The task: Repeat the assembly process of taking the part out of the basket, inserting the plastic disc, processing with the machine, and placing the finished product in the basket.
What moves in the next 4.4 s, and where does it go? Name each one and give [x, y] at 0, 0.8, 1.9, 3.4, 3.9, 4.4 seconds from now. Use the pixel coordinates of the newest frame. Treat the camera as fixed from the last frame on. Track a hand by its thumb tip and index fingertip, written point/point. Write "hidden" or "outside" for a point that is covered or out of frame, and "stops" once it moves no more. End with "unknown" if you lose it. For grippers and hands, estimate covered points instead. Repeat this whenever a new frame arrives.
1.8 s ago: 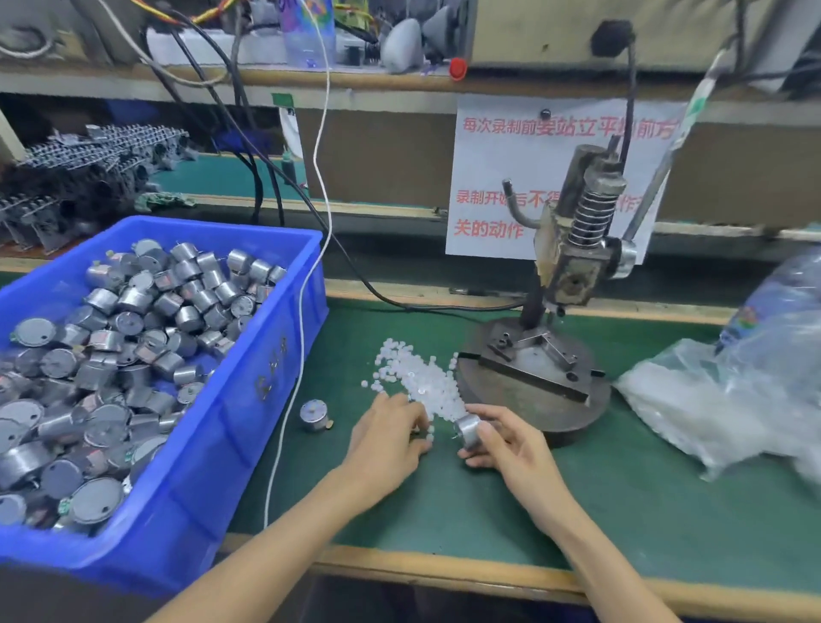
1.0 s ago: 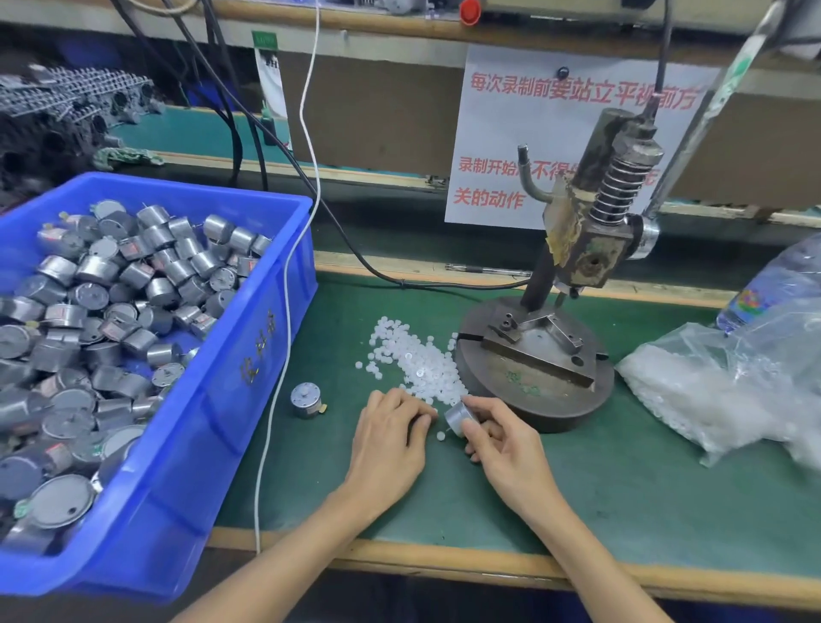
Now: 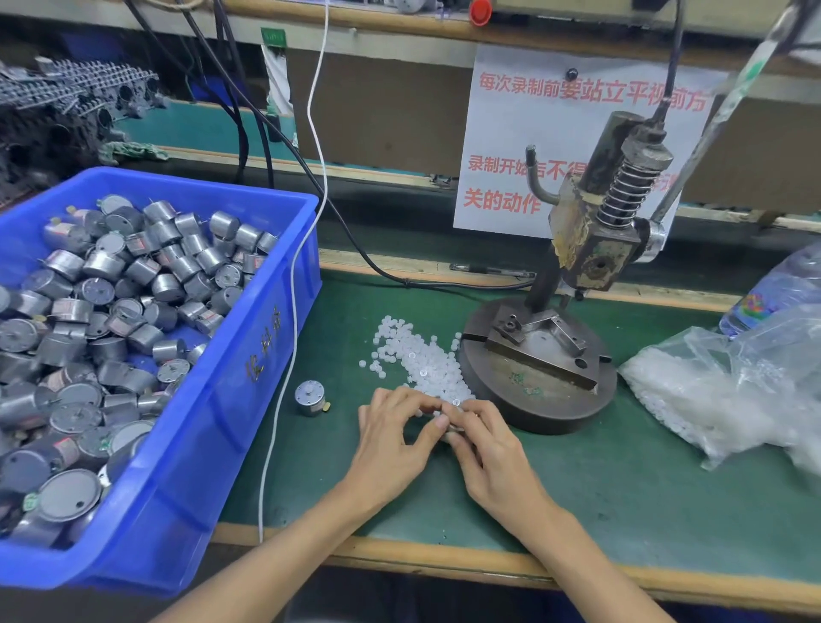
silver cylindrical motor: [452, 423] [486, 406] [548, 331] [563, 353] [644, 462] outside
left hand: [448, 414]/[452, 412] [486, 429]/[491, 384] [566, 339]/[548, 313] [585, 365]/[565, 338] [654, 491]/[662, 456] outside
right hand: [450, 432]/[438, 402] [497, 390]/[488, 404] [744, 80]/[768, 62] [613, 339]/[616, 327] [641, 452]/[617, 437] outside

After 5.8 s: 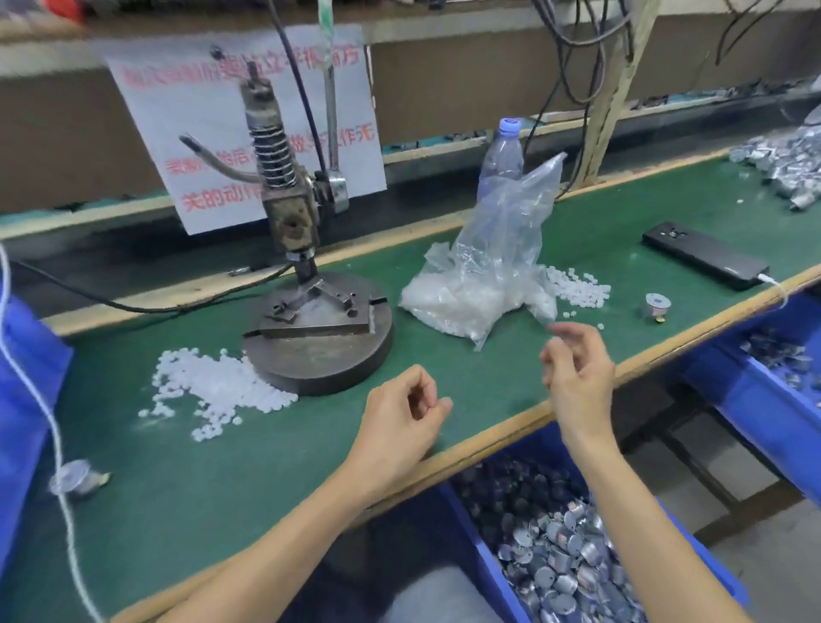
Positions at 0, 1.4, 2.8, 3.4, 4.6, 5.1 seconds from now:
silver cylindrical motor: hidden hidden [152, 360] [250, 408] [256, 414] [254, 417]
left hand: [448, 401]/[429, 411] outside [133, 342]/[133, 375] [202, 440]/[210, 436] [232, 425]/[238, 415] [245, 425]/[242, 427]
right hand: [550, 342]/[547, 330] outside [142, 364]/[132, 349] [255, 404]/[237, 396] [257, 411]/[253, 402] [256, 418]/[248, 410]

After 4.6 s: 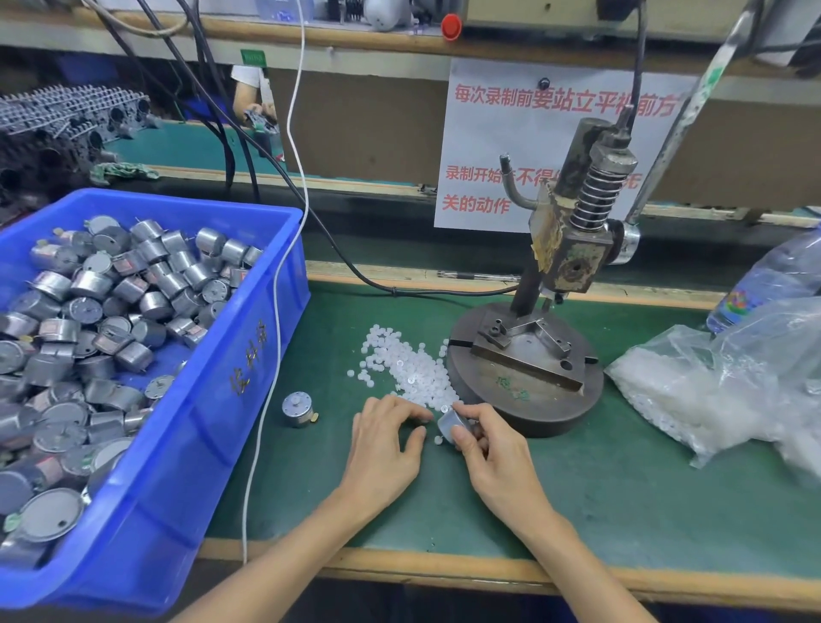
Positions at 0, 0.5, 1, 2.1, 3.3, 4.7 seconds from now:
silver cylindrical motor: [452, 425] [448, 427] [443, 417] [524, 346] [532, 336] [666, 436]
metal press lever: [686, 122] [686, 122] [686, 122] [686, 122] [772, 211] [685, 122]
left hand: [425, 424]/[434, 417] [436, 429]/[432, 429] [433, 415]/[448, 414] [536, 352]/[516, 334] [549, 337]/[526, 315] [692, 461]/[683, 428]
right hand: [454, 423]/[451, 412] [450, 428]/[444, 417] [445, 439]/[433, 420] [554, 344]/[534, 345] [713, 192]/[747, 205] [678, 430]/[663, 426]

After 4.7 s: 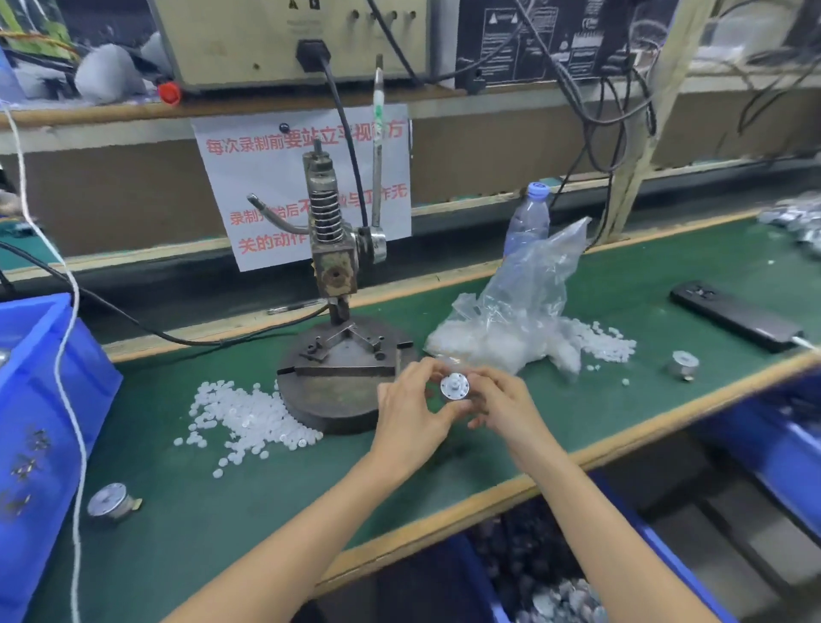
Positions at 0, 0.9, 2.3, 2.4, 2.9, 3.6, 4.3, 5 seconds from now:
silver cylindrical motor: [454, 387] [647, 601] hidden hidden hidden hidden hidden hidden
silver cylindrical motor: hidden hidden hidden hidden hidden hidden outside [281, 444]
left hand: [473, 398]/[459, 375] [630, 585]/[619, 538] [160, 347]/[165, 303] [88, 350]/[96, 304] outside outside outside [230, 484]/[222, 485]
right hand: [466, 378]/[451, 379] [639, 603]/outside [171, 328]/[174, 348] [102, 336]/[111, 355] outside outside outside [274, 444]/[276, 434]

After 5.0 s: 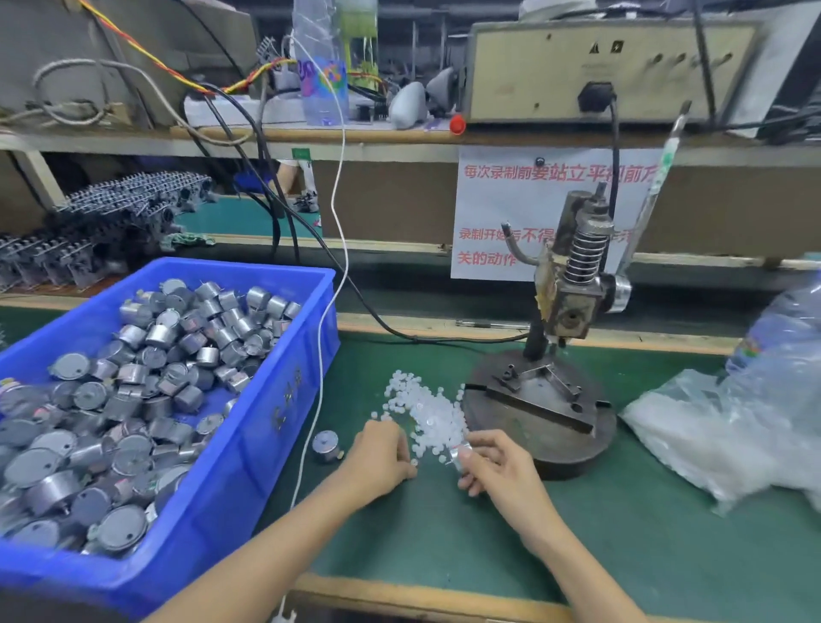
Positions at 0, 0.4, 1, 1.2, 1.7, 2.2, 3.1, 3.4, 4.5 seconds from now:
silver cylindrical motor: [463, 456] [478, 463] [464, 471] [461, 473] [455, 472] [463, 464] [545, 377] stops
metal press lever: [650, 193] [650, 193] [650, 193] [650, 193] [650, 193] [650, 193] [650, 193] [679, 185] [649, 191]
left hand: [408, 471]/[402, 469] [452, 490]/[467, 481] [451, 492]/[448, 450] [451, 488]/[447, 450] [447, 466]/[454, 462] [457, 482]/[476, 442] [557, 380]/[536, 365] stops
right hand: [458, 454]/[461, 445] [475, 466]/[473, 451] [458, 474]/[456, 466] [457, 477]/[454, 470] [452, 485]/[443, 463] [461, 458]/[456, 456] [652, 280]/[645, 266] [653, 184]/[651, 176] [649, 241]/[647, 209]

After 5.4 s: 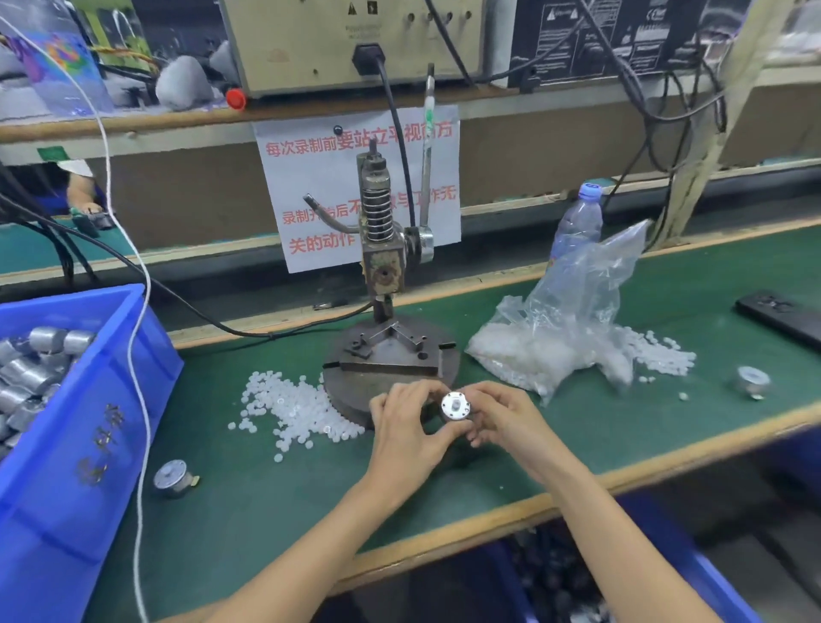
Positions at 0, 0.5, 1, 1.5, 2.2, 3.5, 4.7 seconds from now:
silver cylindrical motor: [455, 406] [621, 494] [662, 598] hidden hidden hidden hidden
left hand: [472, 421]/[451, 398] [639, 521]/[632, 498] [653, 569]/[652, 561] [655, 545]/[638, 551] [400, 370]/[387, 383] outside outside
right hand: [461, 394]/[449, 402] [624, 476]/[607, 488] [668, 582]/[677, 610] [701, 577]/[696, 590] [492, 354]/[494, 367] outside outside

